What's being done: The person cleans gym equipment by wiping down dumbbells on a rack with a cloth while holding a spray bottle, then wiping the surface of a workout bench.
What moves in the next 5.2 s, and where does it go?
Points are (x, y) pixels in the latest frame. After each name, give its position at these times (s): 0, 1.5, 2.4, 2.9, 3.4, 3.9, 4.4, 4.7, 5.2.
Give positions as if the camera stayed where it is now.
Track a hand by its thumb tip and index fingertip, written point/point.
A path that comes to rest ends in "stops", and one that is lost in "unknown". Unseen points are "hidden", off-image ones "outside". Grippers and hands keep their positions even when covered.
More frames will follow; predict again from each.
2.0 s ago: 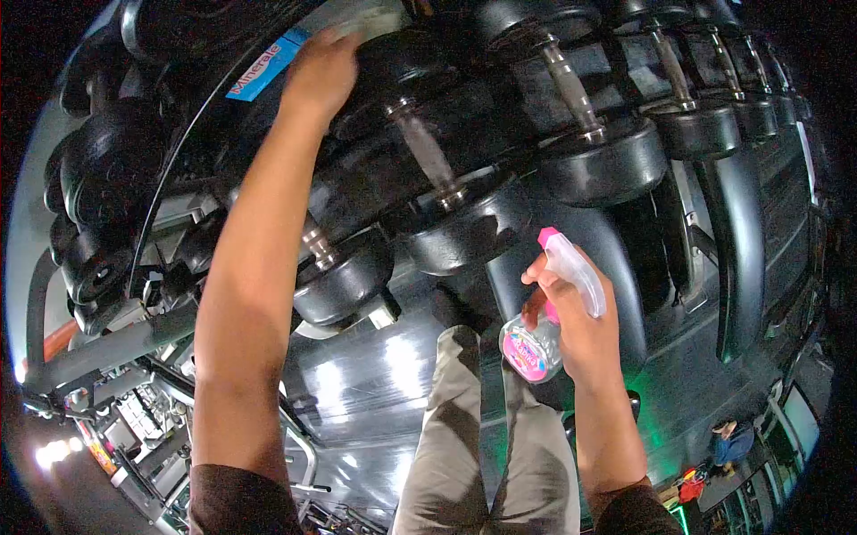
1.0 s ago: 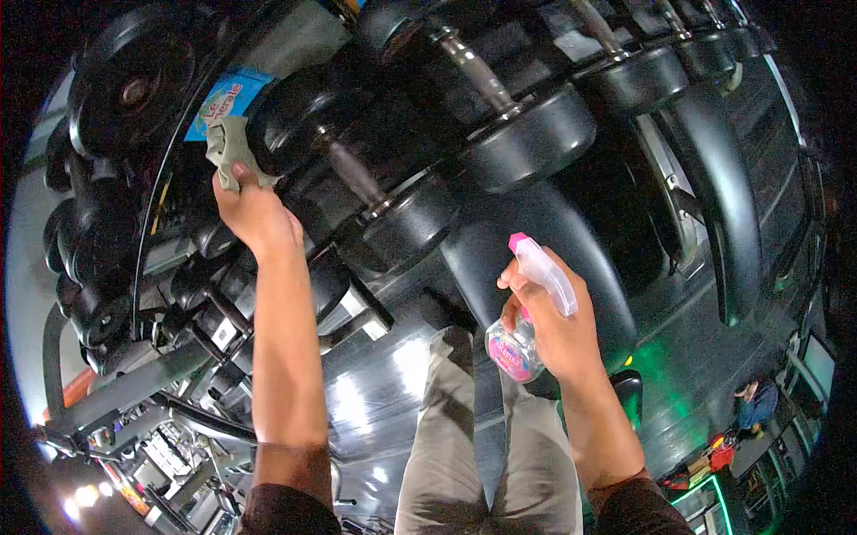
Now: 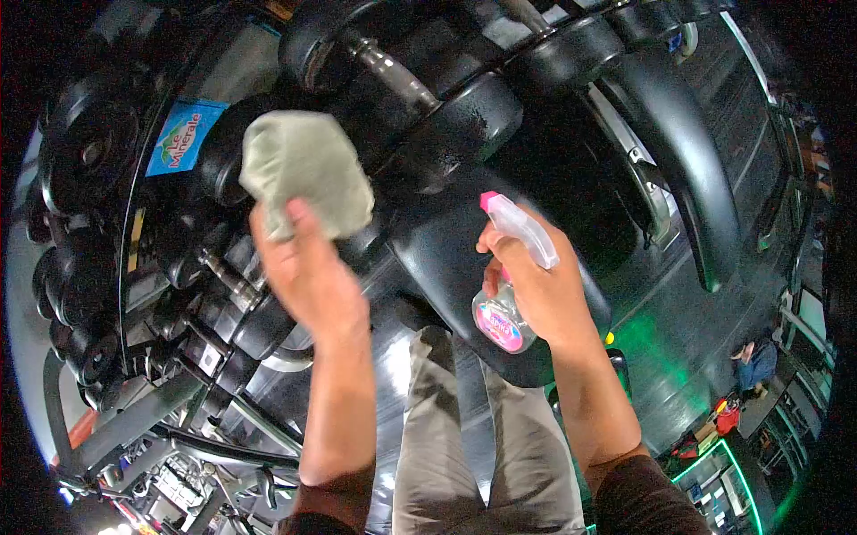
pale gray-green cloth: (305, 174) (392, 189) (537, 130) (509, 119) (531, 102) (502, 151) (497, 155) (479, 179) (410, 46)
clear spray bottle with pink nozzle: (510, 278) (562, 287) (566, 294) (597, 324) (568, 350) (572, 350) (570, 347) (571, 345) (526, 341)
left hand: (293, 197)/(287, 176) (399, 185)/(390, 169) (509, 106)/(529, 109) (465, 181)/(520, 169) (512, 177)/(500, 166) (459, 219)/(455, 205) (458, 211)/(446, 202) (450, 220)/(463, 204) (391, 71)/(422, 47)
right hand: (491, 231)/(487, 241) (562, 243)/(553, 248) (559, 254)/(553, 261) (594, 291)/(586, 295) (569, 316)/(562, 317) (573, 317)/(566, 318) (569, 315)/(563, 315) (569, 314)/(563, 315) (526, 302)/(517, 303)

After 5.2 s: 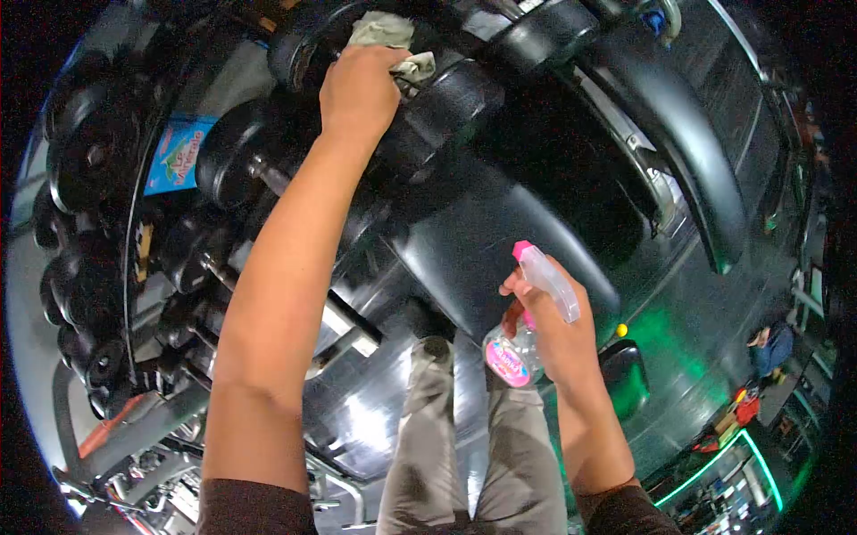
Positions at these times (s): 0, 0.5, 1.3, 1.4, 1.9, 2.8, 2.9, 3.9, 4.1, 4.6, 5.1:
pale gray-green cloth: (390, 43) (380, 72) (384, 94) (377, 91) (375, 51) (285, 2) outside (246, 77) (270, 39) outside (249, 41)
clear spray bottle with pink nozzle: (525, 321) (502, 321) (515, 318) (511, 318) (507, 324) (530, 298) (527, 302) (528, 304) (528, 304) (537, 300) (548, 306)
left hand: (374, 68)/(401, 43) (372, 109)/(394, 83) (382, 114)/(380, 96) (387, 113)/(388, 95) (387, 79)/(403, 56) (293, 20)/(274, 10) (342, 8)/outside (267, 69)/(271, 76) (274, 53)/(258, 58) outside/(290, 4) (253, 46)/(242, 46)
right hand: (521, 279)/(512, 282) (497, 271)/(488, 270) (512, 272)/(503, 269) (509, 272)/(500, 268) (504, 281)/(496, 280) (524, 244)/(517, 247) (518, 251)/(512, 254) (518, 258)/(512, 259) (522, 258)/(515, 260) (528, 260)/(522, 262) (539, 267)/(532, 270)

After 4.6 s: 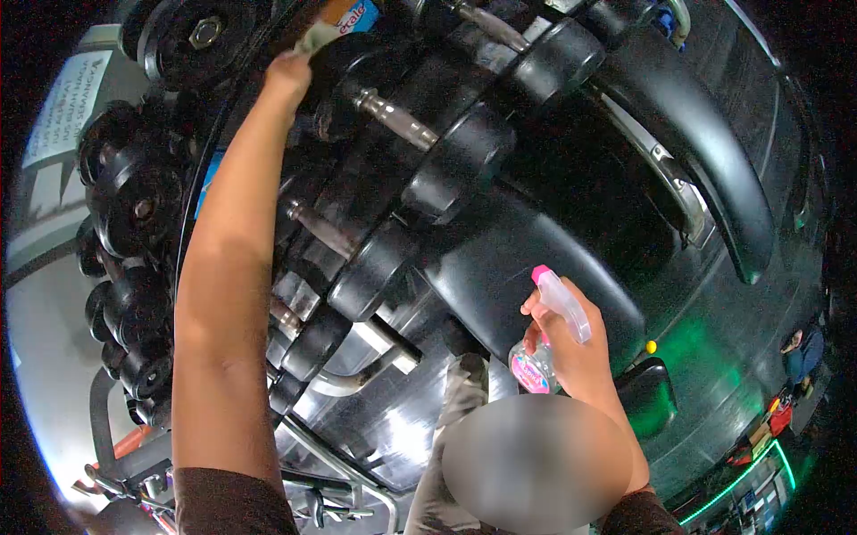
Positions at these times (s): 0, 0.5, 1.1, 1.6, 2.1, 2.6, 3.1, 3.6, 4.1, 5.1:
pale gray-green cloth: (316, 39) (272, 95) (383, 48) (351, 147) (458, 348) (427, 383) (435, 372) (448, 251) (491, 296) (486, 237)
clear spray bottle with pink nozzle: (545, 336) (556, 340) (544, 348) (574, 348) (546, 352) (502, 360) (515, 357) (538, 379) (542, 385) (550, 382)
left hand: (304, 43)/(306, 52) (277, 101)/(266, 98) (360, 97)/(379, 80) (336, 166)/(331, 146) (420, 349)/(418, 328) (407, 378)/(402, 366) (411, 368)/(404, 352) (452, 252)/(441, 242) (482, 318)/(507, 304) (472, 248)/(496, 230)
right hand: (537, 300)/(533, 301) (548, 305)/(542, 307) (537, 316)/(529, 301) (567, 313)/(563, 317) (539, 318)/(536, 321) (491, 322)/(488, 326) (512, 320)/(509, 317) (540, 349)/(534, 342) (549, 355)/(542, 343) (556, 354)/(550, 352)

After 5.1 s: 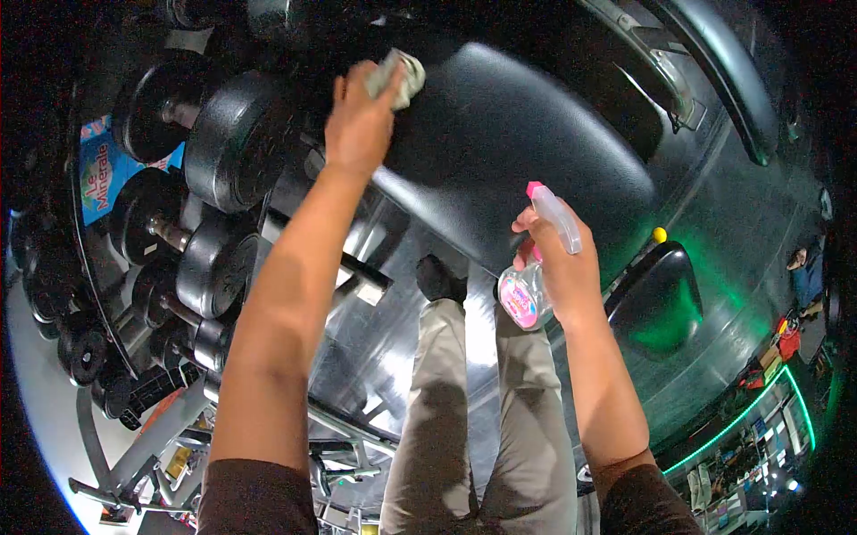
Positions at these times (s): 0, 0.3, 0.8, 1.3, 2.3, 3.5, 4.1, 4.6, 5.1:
pale gray-green cloth: (398, 78) (397, 28) (415, 97) (530, 152) (469, 209) (360, 187) (539, 228) (374, 86) (519, 200)
clear spray bottle with pink nozzle: (532, 262) (535, 262) (541, 269) (546, 278) (561, 295) (537, 289) (572, 306) (595, 304) (610, 303)
left hand: (384, 98)/(408, 64) (407, 43)/(401, 29) (390, 110)/(415, 86) (500, 172)/(540, 151) (462, 229)/(463, 197) (365, 184)/(346, 170) (521, 253)/(548, 223) (383, 96)/(375, 77) (503, 217)/(525, 188)
right hand: (531, 213)/(522, 213) (532, 212)/(523, 213) (540, 223)/(533, 222) (554, 227)/(545, 220) (556, 248)/(545, 250) (520, 242)/(514, 243) (567, 264)/(556, 264) (588, 261)/(582, 266) (603, 265)/(599, 270)

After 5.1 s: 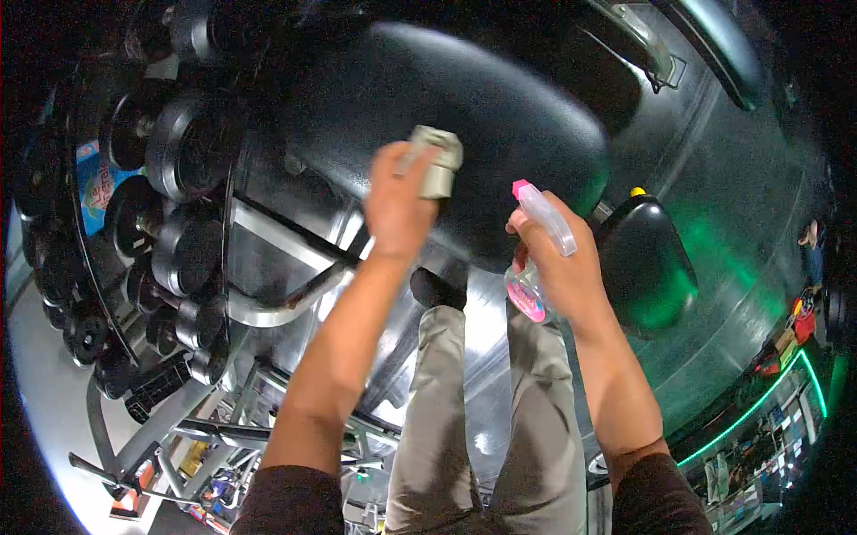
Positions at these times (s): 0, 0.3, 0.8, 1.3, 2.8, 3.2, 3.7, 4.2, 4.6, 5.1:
pale gray-green cloth: (434, 159) (322, 52) (518, 106) (416, 44) (275, 102) (442, 170) (329, 147) (466, 201) (348, 169) (427, 218)
clear spray bottle with pink nozzle: (533, 255) (548, 250) (553, 260) (559, 264) (453, 270) (503, 281) (509, 272) (513, 254) (514, 211) (509, 188)
left hand: (423, 179)/(433, 144) (334, 63)/(327, 43) (478, 127)/(520, 97) (408, 66)/(417, 36) (288, 115)/(277, 92) (427, 201)/(445, 160) (333, 165)/(327, 130) (452, 232)/(463, 193) (355, 188)/(341, 155) (432, 236)/(423, 199)
right hand: (514, 210)/(516, 219) (530, 205)/(531, 214) (537, 220)/(539, 229) (545, 220)/(545, 230) (425, 233)/(435, 242) (484, 246)/(485, 250) (485, 239)/(490, 244) (488, 213)/(491, 219) (483, 167)/(489, 178) (475, 159)/(487, 165)

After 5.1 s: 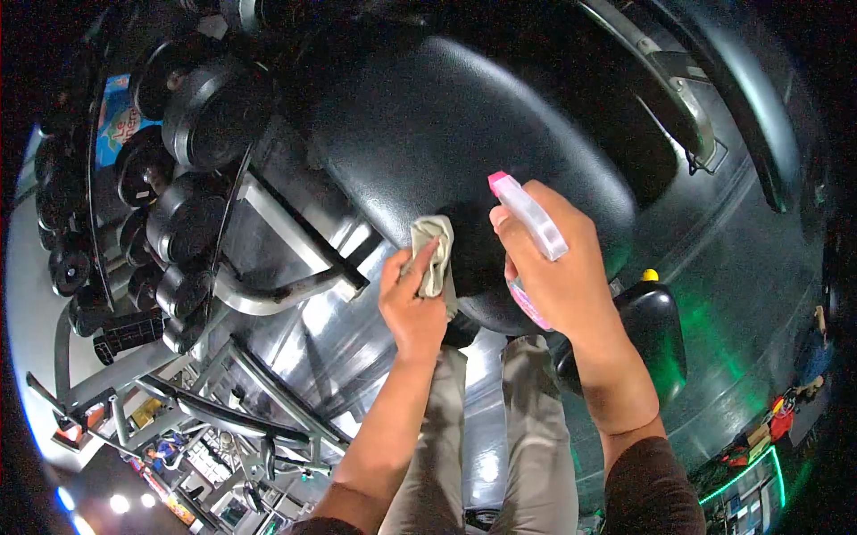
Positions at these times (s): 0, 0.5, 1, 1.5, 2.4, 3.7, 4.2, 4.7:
pale gray-green cloth: (433, 257) (451, 237) (500, 104) (424, 210) (380, 68) (581, 181) (514, 43) (522, 69)
clear spray bottle with pink nozzle: (526, 254) (539, 237) (594, 251) (585, 263) (581, 254) (638, 256) (625, 241) (617, 244)
left hand: (433, 276)/(433, 236) (451, 258)/(453, 214) (499, 112)/(497, 89) (419, 224)/(411, 190) (381, 84)/(380, 59) (565, 232)/(581, 189) (498, 45)/(505, 34) (472, 83)/(533, 65)
right hand: (498, 214)/(509, 222) (511, 219)/(528, 225) (568, 227)/(567, 227) (561, 236)/(577, 249) (568, 250)/(587, 252) (625, 244)/(638, 245) (611, 233)/(627, 239) (603, 237)/(616, 243)

